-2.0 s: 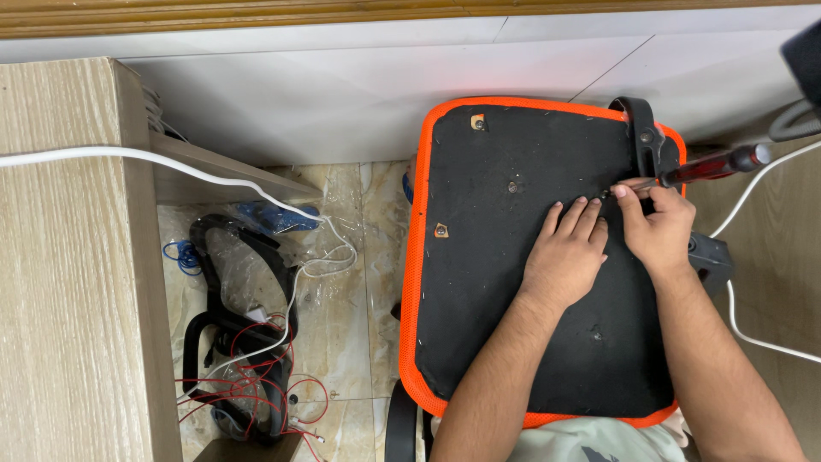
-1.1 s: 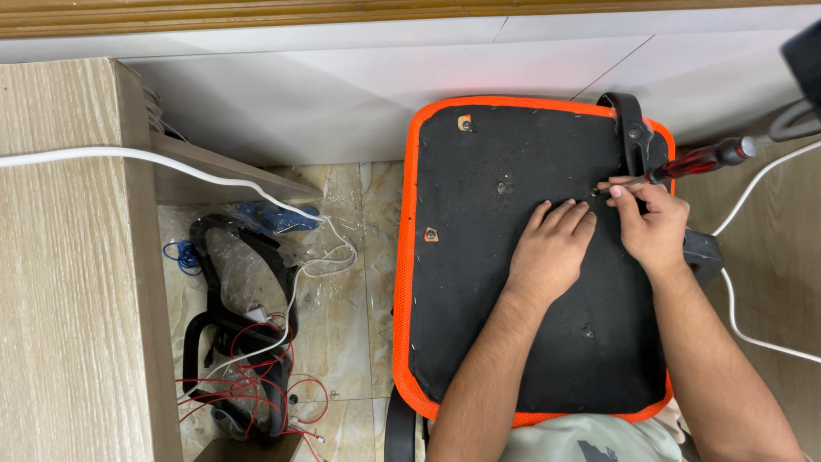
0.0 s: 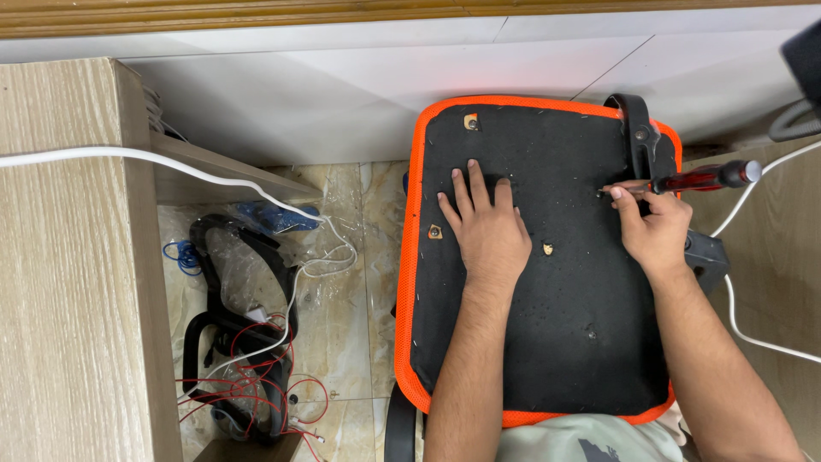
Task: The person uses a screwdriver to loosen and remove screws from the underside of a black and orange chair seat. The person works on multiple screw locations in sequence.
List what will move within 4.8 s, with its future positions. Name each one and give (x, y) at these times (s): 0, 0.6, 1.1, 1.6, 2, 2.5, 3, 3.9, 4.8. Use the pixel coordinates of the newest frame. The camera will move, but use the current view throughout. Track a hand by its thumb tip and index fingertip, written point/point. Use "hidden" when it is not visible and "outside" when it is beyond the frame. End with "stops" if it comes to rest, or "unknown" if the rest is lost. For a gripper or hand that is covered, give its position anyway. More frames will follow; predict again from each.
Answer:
red and black screwdriver: (689, 181) (686, 183) (682, 183) (685, 187) (675, 183) (676, 191) (665, 182) (678, 184) (681, 197)
left hand: (516, 213)/(502, 184) (507, 200)/(503, 196) (496, 201)/(496, 201) (515, 203)/(502, 190) (502, 200)/(496, 191) (508, 203)/(496, 190) (515, 204)/(496, 188) (525, 211)/(497, 191) (524, 210)/(497, 190)
right hand: (619, 187)/(616, 194) (613, 190)/(611, 190) (609, 188)/(603, 185) (614, 187)/(606, 185) (607, 189)/(605, 191) (611, 189)/(605, 181) (607, 189)/(608, 184) (611, 187)/(609, 184) (604, 191)/(602, 192)

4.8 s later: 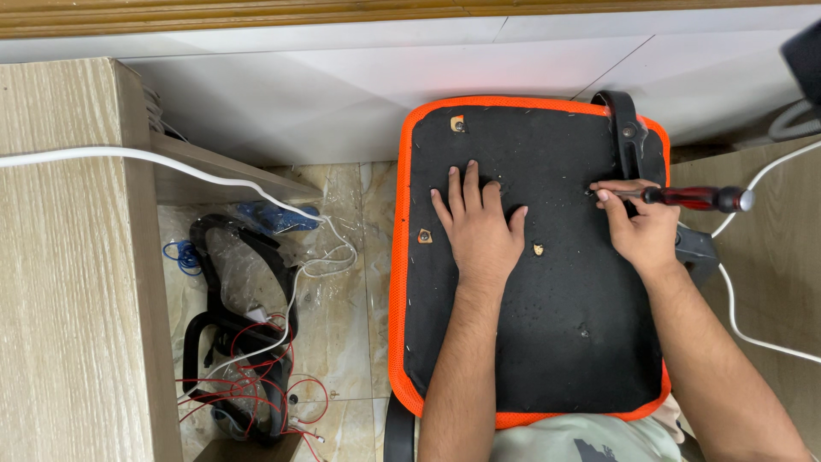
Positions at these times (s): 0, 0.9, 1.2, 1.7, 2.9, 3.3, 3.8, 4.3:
red and black screwdriver: (679, 196) (671, 192) (674, 199) (661, 190) (672, 181) (670, 191) (643, 173) (668, 184)

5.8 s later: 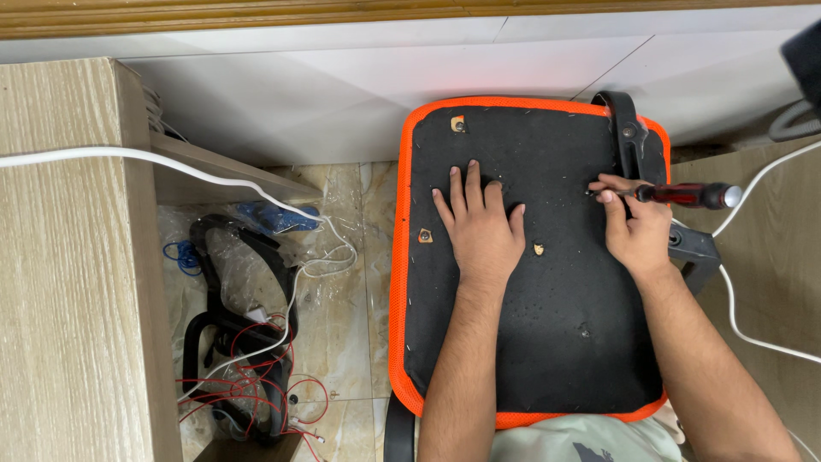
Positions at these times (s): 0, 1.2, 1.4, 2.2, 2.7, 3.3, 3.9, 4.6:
red and black screwdriver: (671, 194) (669, 173) (664, 169) (666, 184) (663, 185) (662, 168) (656, 188) (671, 177)

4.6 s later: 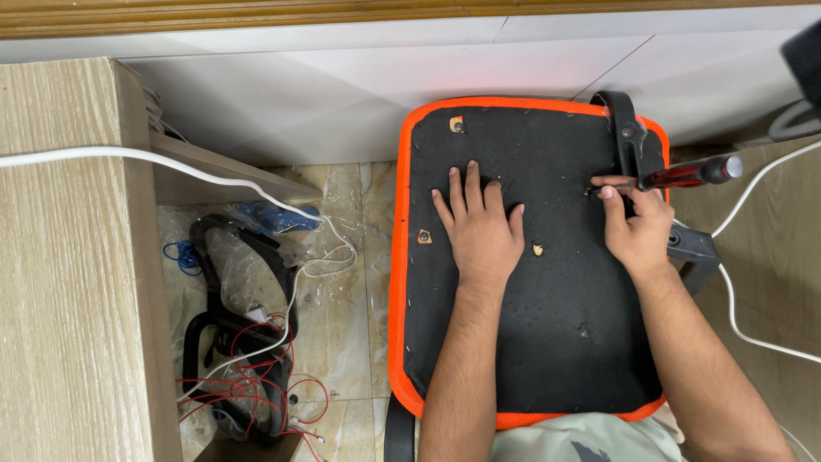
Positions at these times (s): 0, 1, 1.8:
red and black screwdriver: (671, 177) (677, 211) (683, 204)
left hand: (518, 207)/(494, 188) (518, 200)/(509, 195) (559, 231)/(573, 215)

